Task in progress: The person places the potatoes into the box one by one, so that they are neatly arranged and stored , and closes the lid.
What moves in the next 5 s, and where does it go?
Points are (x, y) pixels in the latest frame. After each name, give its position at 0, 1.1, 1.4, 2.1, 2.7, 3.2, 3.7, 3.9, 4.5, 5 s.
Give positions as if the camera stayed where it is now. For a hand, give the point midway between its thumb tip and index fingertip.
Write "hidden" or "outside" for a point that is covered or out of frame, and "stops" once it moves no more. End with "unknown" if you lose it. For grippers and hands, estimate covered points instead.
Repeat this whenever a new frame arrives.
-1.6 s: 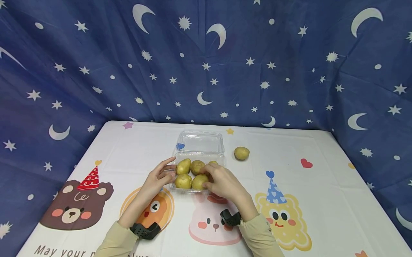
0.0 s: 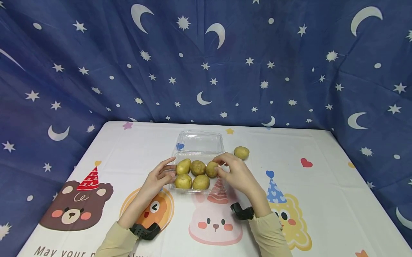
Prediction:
right hand: (214, 166) (227, 154) (232, 153) (238, 150) stops

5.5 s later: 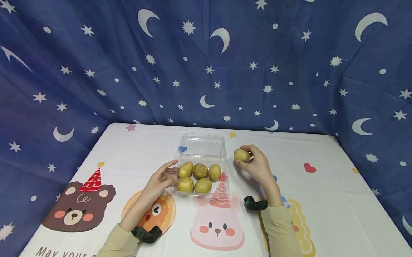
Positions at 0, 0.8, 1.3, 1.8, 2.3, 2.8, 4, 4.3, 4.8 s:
yellow potato: (241, 155) (237, 160) (239, 162) (234, 164) (227, 170) (223, 175) (218, 183) stops
right hand: (238, 155) (234, 160) (235, 163) (231, 165) (224, 170) (218, 175) (214, 184) stops

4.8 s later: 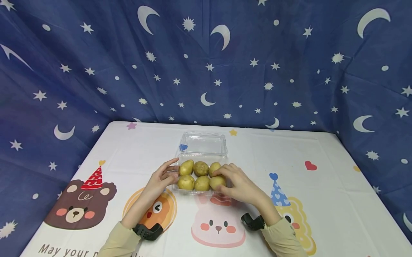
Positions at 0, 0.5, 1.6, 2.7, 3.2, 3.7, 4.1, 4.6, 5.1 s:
left hand: (178, 167) (178, 166) (176, 165) (175, 159) (175, 150) (178, 148) (178, 147) (179, 145) (178, 142)
right hand: (215, 182) (216, 182) (216, 178) (226, 164) (231, 157) (231, 152) (227, 150) (226, 147) (228, 143)

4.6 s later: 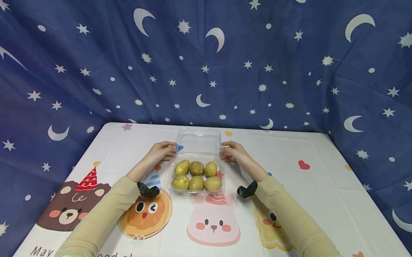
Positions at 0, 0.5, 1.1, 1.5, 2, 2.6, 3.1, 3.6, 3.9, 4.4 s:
clear plastic box with hinged lid: (198, 162) (198, 158) (198, 157) (198, 158) (198, 163) (198, 169) (198, 171) stops
left hand: (175, 146) (174, 142) (173, 138) (173, 138) (172, 142) (172, 151) (168, 154) (168, 160) (168, 163) (168, 167)
right hand: (221, 147) (223, 143) (225, 139) (225, 137) (226, 141) (228, 149) (228, 157) (226, 166) (226, 170) (226, 173)

